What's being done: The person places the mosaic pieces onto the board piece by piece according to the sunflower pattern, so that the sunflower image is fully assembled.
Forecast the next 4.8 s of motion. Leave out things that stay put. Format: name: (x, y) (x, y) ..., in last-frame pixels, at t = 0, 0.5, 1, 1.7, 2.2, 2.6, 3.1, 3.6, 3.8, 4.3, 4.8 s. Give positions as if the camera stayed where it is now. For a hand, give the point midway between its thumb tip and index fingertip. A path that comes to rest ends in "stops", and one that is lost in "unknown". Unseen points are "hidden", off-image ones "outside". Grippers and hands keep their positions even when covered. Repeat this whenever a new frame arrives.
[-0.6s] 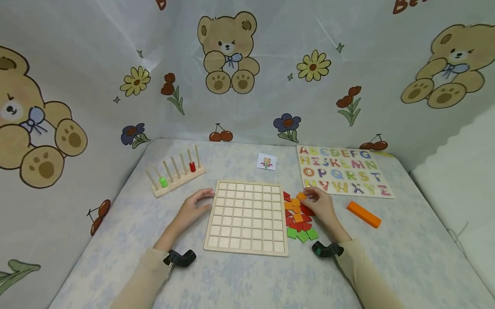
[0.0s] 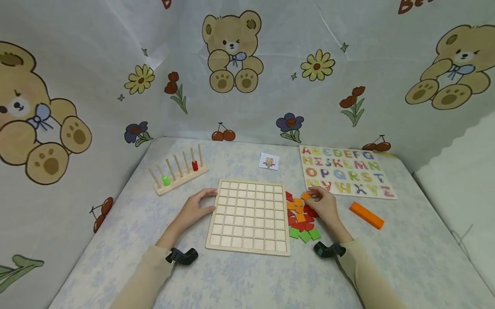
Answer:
orange square tile: (306, 196) (275, 189) (252, 194) stops
red triangle tile: (289, 197) (289, 197) (289, 197) (289, 197) (289, 195) (289, 194) (290, 194) (290, 192) (290, 191) (268, 193) (261, 194)
right hand: (310, 194) (280, 187) (256, 191) (258, 188) (287, 189) (291, 192) (296, 192) (300, 190) (299, 188) (271, 190) (263, 192)

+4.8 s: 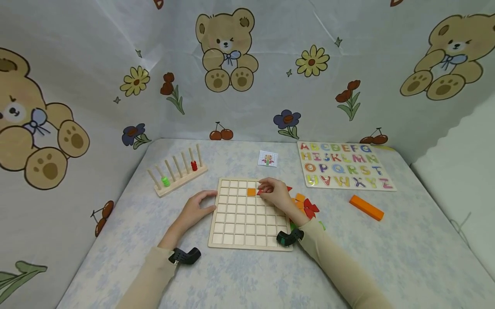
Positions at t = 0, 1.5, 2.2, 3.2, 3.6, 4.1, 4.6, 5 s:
red triangle tile: (289, 189) (289, 188) (289, 185) (242, 190) stops
right hand: (262, 189) (290, 186) (290, 184) (244, 189) (245, 190) (249, 185) (289, 188) (302, 194)

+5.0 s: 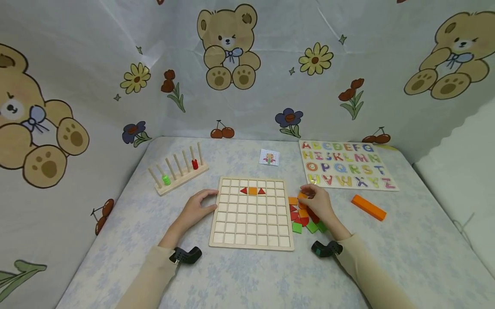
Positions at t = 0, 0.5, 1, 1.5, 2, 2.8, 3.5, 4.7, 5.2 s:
orange square tile: (302, 196) (299, 193) (249, 195) (242, 199) stops
orange round tile: (301, 205) (301, 205) (301, 205) (301, 205) (301, 205) (302, 206) (302, 207) (303, 200) (256, 199)
right hand: (303, 194) (300, 190) (251, 194) (243, 199) (243, 198) (295, 198) (304, 205) (304, 199) (259, 199)

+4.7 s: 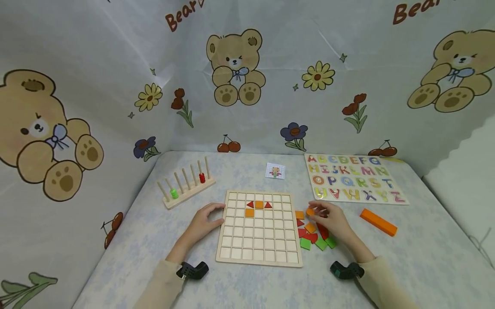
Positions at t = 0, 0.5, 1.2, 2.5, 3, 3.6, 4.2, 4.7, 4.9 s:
orange round tile: (310, 212) (263, 211) (259, 214) stops
orange square tile: (300, 215) (300, 215) (300, 215) (301, 213) (274, 212) (268, 213) stops
right hand: (311, 211) (265, 211) (263, 212) (303, 211) (275, 212) (270, 213) (306, 219) (313, 225) (311, 220)

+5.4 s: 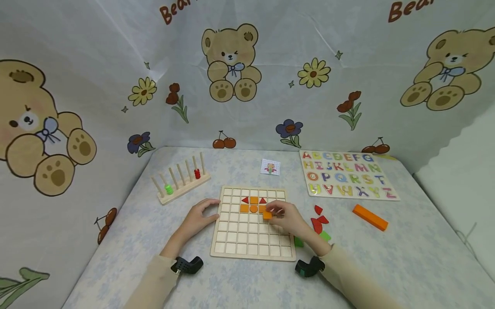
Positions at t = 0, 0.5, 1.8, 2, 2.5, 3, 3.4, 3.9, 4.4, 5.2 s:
orange square tile: (267, 215) (254, 218) stops
red triangle tile: (294, 220) (294, 220) (294, 219) (295, 220) (294, 220) (292, 218) (269, 214) (264, 217) stops
right hand: (270, 215) (257, 218) (295, 218) (294, 220) (294, 220) (295, 216) (273, 214) (266, 217) (265, 217) (286, 206)

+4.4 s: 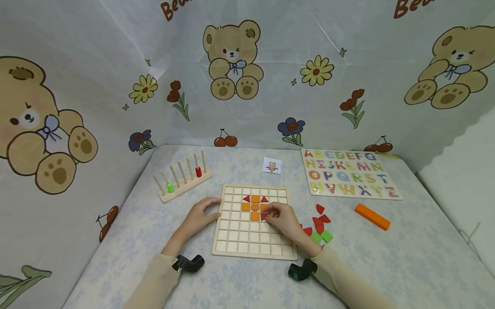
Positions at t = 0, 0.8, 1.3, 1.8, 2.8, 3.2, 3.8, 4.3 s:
red triangle tile: (308, 231) (308, 231) (309, 231) (309, 231) (306, 222) (262, 217) (246, 216) (246, 216)
right hand: (267, 216) (288, 205) (307, 229) (305, 232) (307, 221) (266, 216) (248, 215) (250, 214)

